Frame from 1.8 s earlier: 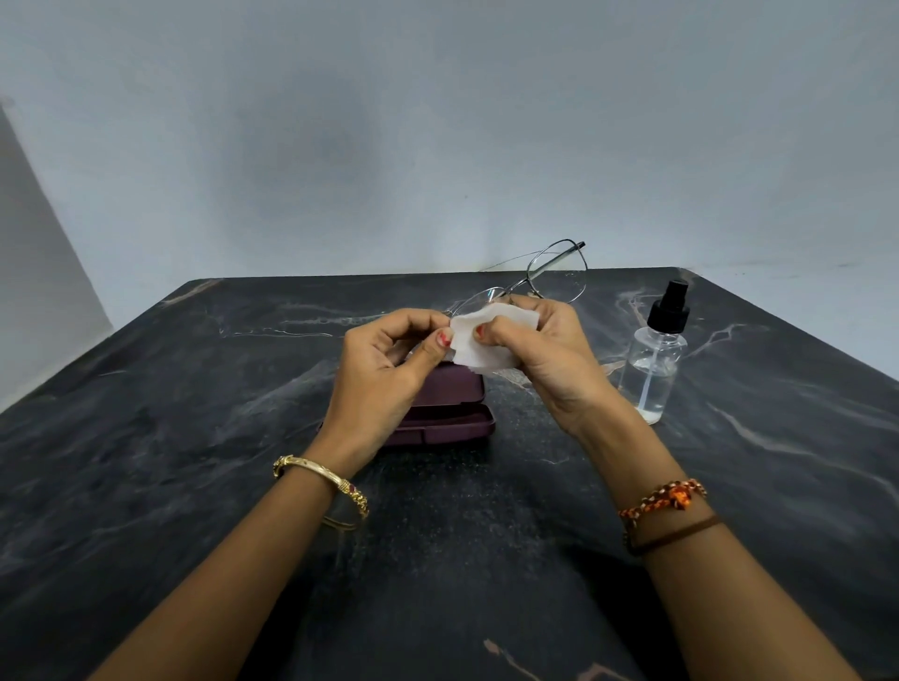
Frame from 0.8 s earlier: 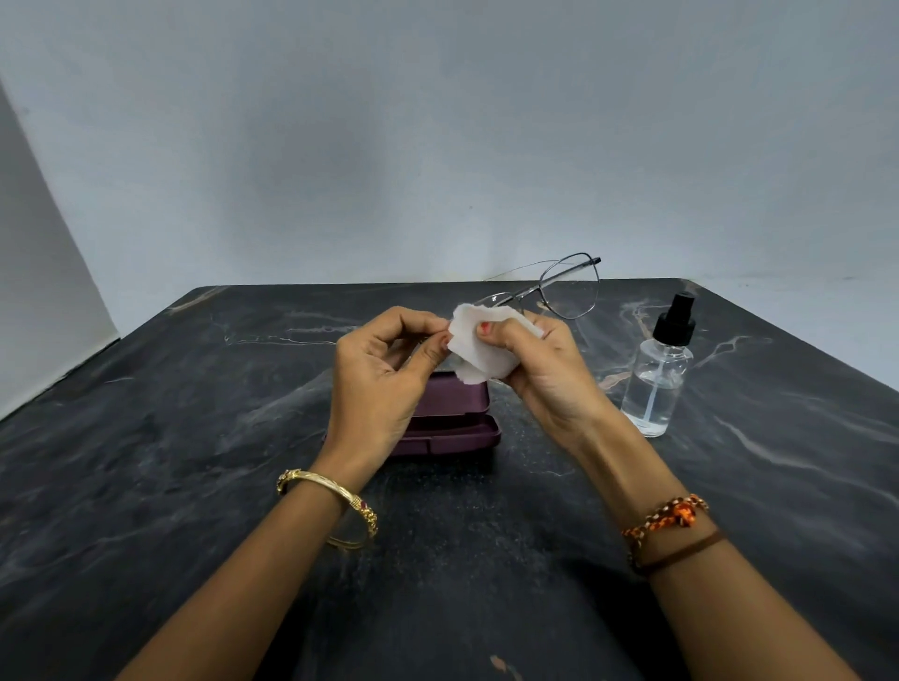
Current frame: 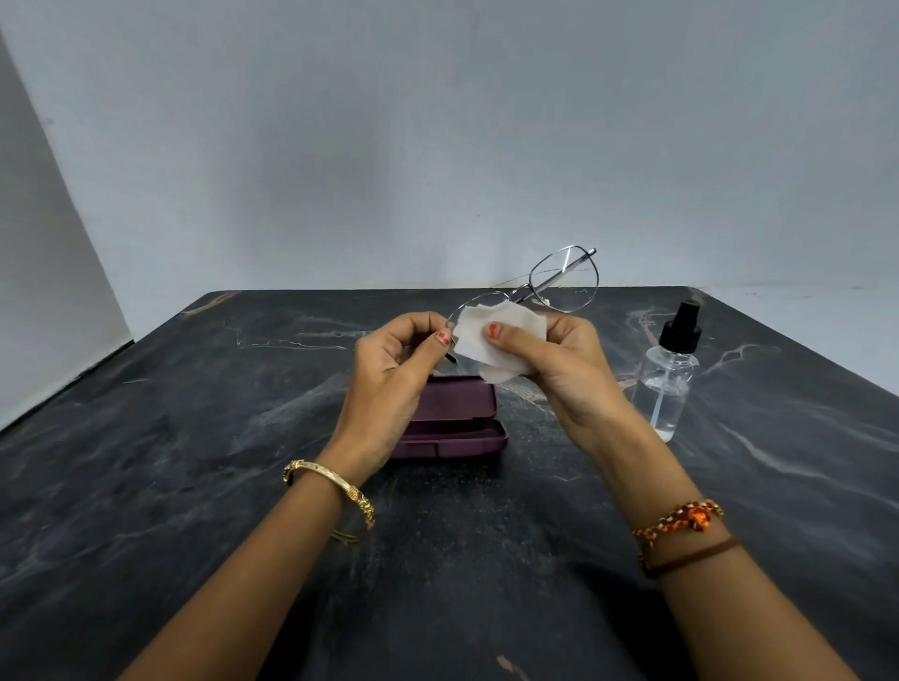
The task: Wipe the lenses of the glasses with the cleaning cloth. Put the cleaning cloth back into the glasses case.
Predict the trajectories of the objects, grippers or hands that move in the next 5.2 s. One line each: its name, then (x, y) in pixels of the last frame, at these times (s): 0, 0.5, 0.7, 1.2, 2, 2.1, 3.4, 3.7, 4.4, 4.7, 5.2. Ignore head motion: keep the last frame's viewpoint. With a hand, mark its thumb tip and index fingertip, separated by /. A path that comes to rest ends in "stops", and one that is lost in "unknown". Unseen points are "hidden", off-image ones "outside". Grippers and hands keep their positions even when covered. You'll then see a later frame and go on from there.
metal-framed glasses: (520, 292) (514, 287) (507, 280) (464, 270) (459, 287) (462, 289) (491, 330) (490, 328) (490, 329) (482, 331) (470, 335)
white cleaning cloth: (499, 338) (490, 335) (488, 330) (543, 328) (544, 399) (544, 403) stops
left hand: (449, 330)/(467, 330) (452, 333)/(463, 325) (447, 328)/(461, 323) (402, 312)/(410, 309) (396, 319)/(405, 316) (399, 320)/(408, 317) (417, 333)/(424, 327) (420, 333)/(424, 324) (421, 330)/(424, 317) (411, 330)/(415, 316) (401, 328)/(406, 315)
right hand: (481, 333)/(476, 333) (479, 332)/(479, 323) (481, 326)/(481, 321) (544, 318)/(543, 327) (556, 383)/(573, 340) (562, 391)/(574, 336) (566, 297)/(552, 299) (563, 300)/(549, 299) (563, 299)/(560, 299) (554, 302)/(553, 301) (540, 313)/(533, 312)

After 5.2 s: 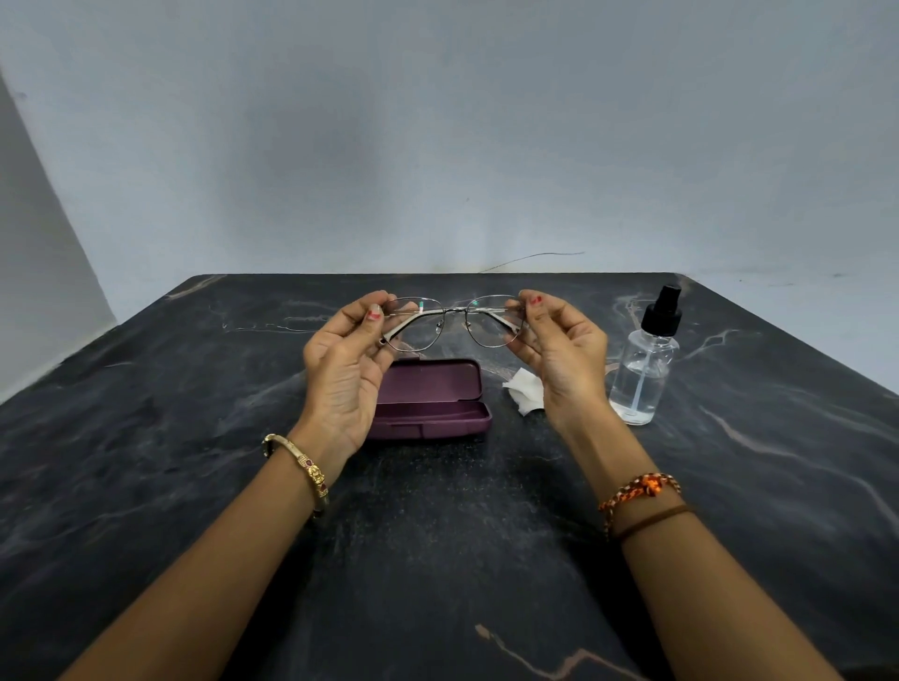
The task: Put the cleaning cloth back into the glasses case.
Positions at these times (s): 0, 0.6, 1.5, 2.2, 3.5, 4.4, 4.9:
metal-framed glasses: (454, 317) (351, 319) (196, 423) (204, 441) stops
white cleaning cloth: (527, 390) (527, 390) (527, 390) (527, 390) (523, 391) (524, 355) (434, 322)
left hand: (385, 311)/(390, 298) (272, 317)/(278, 317) (160, 418)/(161, 412) (168, 418)/(169, 402) (380, 314)/(378, 329) (388, 346)/(390, 345) (399, 326)/(409, 324)
right hand: (525, 297)/(518, 296) (440, 292)/(437, 302) (263, 438)/(269, 396) (279, 458)/(285, 423) (549, 361)/(560, 363) (534, 340)/(530, 337) (452, 311)/(452, 300)

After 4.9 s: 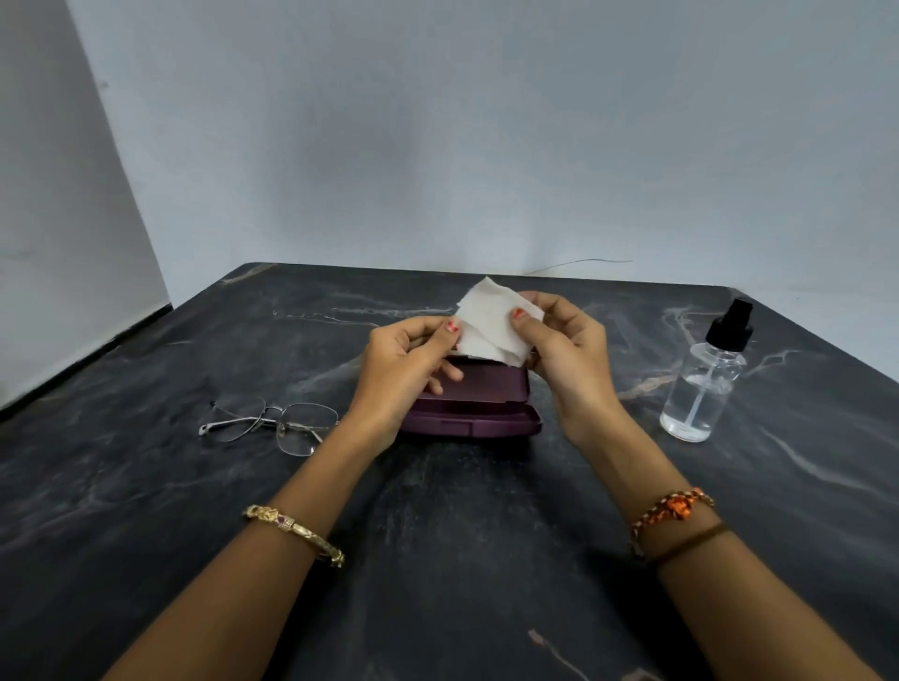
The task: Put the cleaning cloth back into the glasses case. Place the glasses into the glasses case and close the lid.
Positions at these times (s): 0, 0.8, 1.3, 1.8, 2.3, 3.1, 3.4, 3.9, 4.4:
white cleaning cloth: (493, 322) (495, 359) (489, 359) (463, 399) (459, 418) stops
left hand: (456, 323)/(466, 322) (501, 358)/(507, 333) (448, 329)/(447, 318) (408, 379)/(402, 374) (410, 405)/(400, 401) (399, 421)/(401, 397) (390, 417)/(405, 409) (397, 410)/(400, 406) (359, 311)/(360, 293)
right hand: (510, 311)/(511, 301) (499, 305)/(488, 342) (530, 325)/(528, 342) (508, 379)/(527, 363) (499, 404)/(514, 388) (499, 424)/(515, 411) (501, 420)/(512, 413) (494, 394)/(519, 404) (429, 398)/(440, 340)

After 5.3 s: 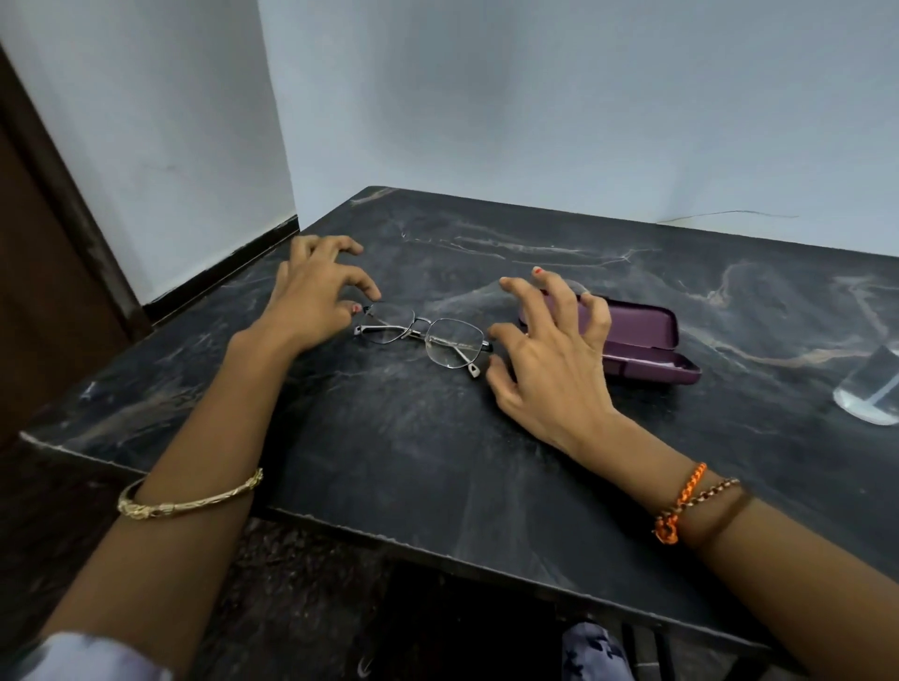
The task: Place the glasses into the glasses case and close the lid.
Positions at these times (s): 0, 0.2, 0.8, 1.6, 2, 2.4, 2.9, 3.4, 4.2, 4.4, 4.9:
metal-framed glasses: (420, 334) (420, 334) (429, 324) (629, 307) (613, 331) (605, 343) (598, 350) (594, 353) (611, 353) stops
purple glasses case: (635, 343) (635, 343) (635, 343) (635, 343) (635, 343) (635, 343) (635, 343) (635, 343) (652, 332) (655, 331) (659, 335)
left hand: (356, 304)/(378, 291) (359, 310)/(378, 297) (365, 301)/(376, 297) (545, 284)/(541, 276) (530, 319)/(530, 307) (528, 323)/(529, 309) (530, 328)/(536, 307) (557, 362)/(542, 293) (571, 370)/(558, 281) (567, 363)/(559, 271) (578, 361)/(557, 247)
right hand: (498, 359)/(501, 346) (492, 354)/(501, 348) (505, 343)/(510, 347) (704, 318)/(700, 319) (688, 333)/(685, 333) (677, 349)/(678, 342) (671, 356)/(666, 346) (672, 354)/(661, 343) (653, 385)/(688, 275) (652, 388)/(690, 275) (643, 382)/(677, 297)

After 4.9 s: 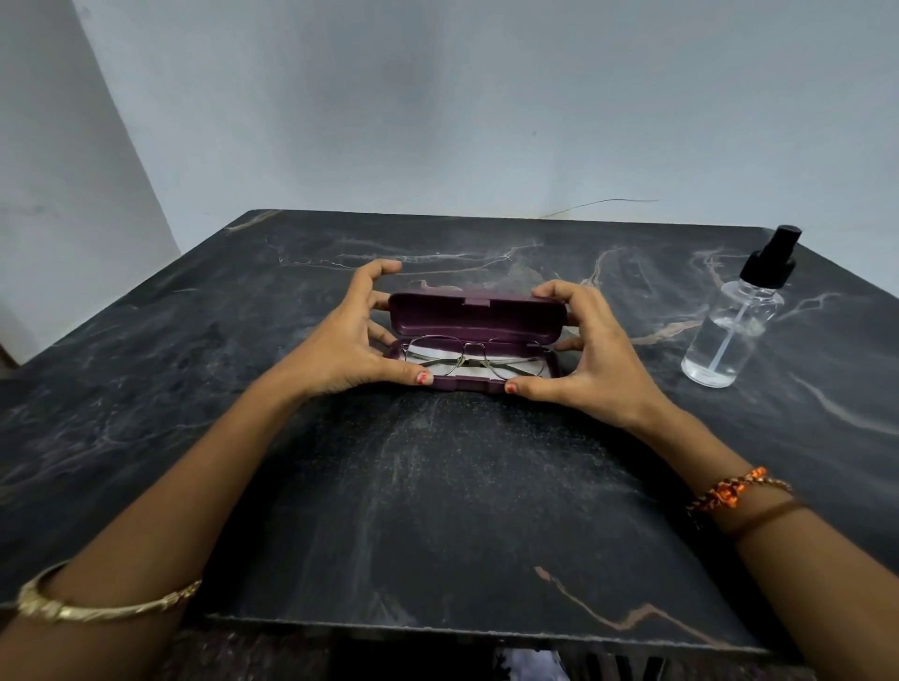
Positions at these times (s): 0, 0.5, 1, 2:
left hand: (432, 375)/(407, 261) (441, 376)/(440, 284) (444, 389)/(453, 322) (438, 383)/(448, 328)
right hand: (505, 384)/(527, 295) (508, 383)/(501, 338) (501, 384)/(485, 323) (500, 384)/(487, 332)

